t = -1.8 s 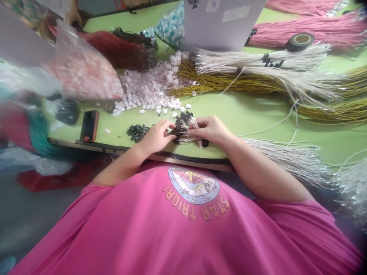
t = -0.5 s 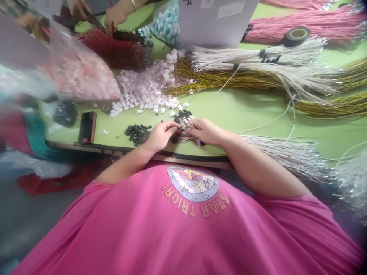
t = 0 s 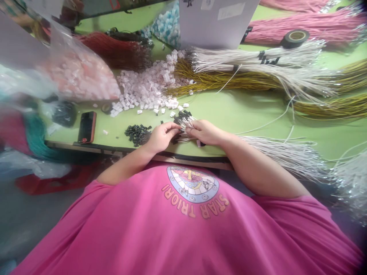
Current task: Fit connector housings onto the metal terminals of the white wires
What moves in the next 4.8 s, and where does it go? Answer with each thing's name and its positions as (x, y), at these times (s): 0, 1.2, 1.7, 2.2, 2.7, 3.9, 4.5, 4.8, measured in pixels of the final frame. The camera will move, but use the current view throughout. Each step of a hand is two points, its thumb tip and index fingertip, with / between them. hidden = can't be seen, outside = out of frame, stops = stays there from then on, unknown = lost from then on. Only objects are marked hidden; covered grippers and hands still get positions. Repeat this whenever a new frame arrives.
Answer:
left hand: (179, 130)/(181, 129) (153, 127)/(153, 126) (179, 127)/(181, 126) (179, 127)/(181, 127) (178, 130)/(181, 130) (179, 127)/(179, 126) (182, 130)/(183, 130) (177, 129)/(179, 127)
right hand: (186, 130)/(193, 135) (189, 132)/(192, 135) (187, 131)/(192, 134) (187, 131)/(191, 136) (186, 130)/(187, 133) (188, 129)/(191, 134) (186, 131)/(191, 135) (186, 129)/(187, 131)

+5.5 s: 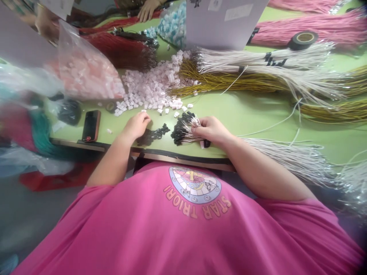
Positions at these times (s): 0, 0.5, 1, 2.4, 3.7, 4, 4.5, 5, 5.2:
left hand: (149, 119)/(150, 121) (184, 131)/(184, 129) (185, 132)/(185, 129) (140, 125)/(142, 123) (183, 130)/(183, 129) (185, 131)/(185, 130) (185, 131)/(185, 130) (186, 133)/(187, 133) (180, 131)/(182, 130)

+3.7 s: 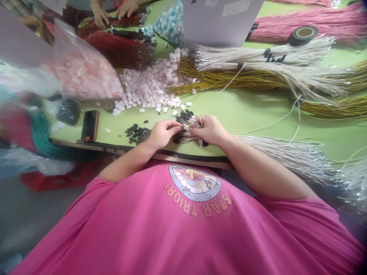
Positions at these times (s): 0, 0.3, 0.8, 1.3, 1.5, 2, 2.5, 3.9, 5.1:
left hand: (182, 128)/(182, 127) (184, 129)/(183, 129) (184, 130)/(184, 129) (185, 131)/(185, 131) (178, 130)/(181, 129) (152, 123)/(154, 121) (180, 126)/(182, 125) (152, 121)/(154, 117) (184, 131)/(186, 129)

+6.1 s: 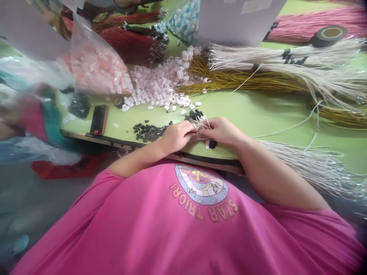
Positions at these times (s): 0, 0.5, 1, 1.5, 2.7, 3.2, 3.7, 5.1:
left hand: (194, 134)/(196, 134) (148, 121)/(148, 120) (192, 126)/(192, 127) (192, 129)/(192, 126) (154, 119)/(148, 120) (188, 128)/(190, 126) (190, 128)/(191, 126) (193, 129)/(194, 127)
right hand: (201, 132)/(203, 135) (200, 131)/(199, 132) (201, 132)/(200, 132) (201, 131)/(201, 133) (198, 129)/(197, 130) (199, 129)/(201, 132) stops

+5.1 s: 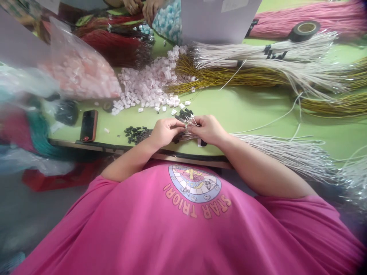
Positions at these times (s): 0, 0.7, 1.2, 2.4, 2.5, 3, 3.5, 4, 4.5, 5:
left hand: (184, 129)/(185, 127) (184, 130)/(187, 126) (185, 130)/(188, 129) (185, 130)/(186, 129) (185, 130)/(185, 128) (186, 132)/(188, 130) (175, 131)/(177, 128) (129, 131)/(131, 129) (147, 121)/(149, 119) (180, 126)/(181, 124)

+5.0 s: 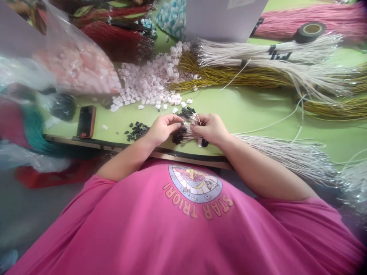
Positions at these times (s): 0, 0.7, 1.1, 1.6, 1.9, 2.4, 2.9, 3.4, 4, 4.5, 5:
left hand: (181, 125)/(183, 122) (181, 126)/(183, 123) (186, 129)/(187, 126) (133, 124)/(130, 122) (138, 119)/(140, 118) (179, 122)/(181, 121) (181, 124)/(182, 124) (183, 126)/(185, 126) (183, 126)/(186, 126) (186, 128)/(188, 128) (136, 121)/(138, 118)

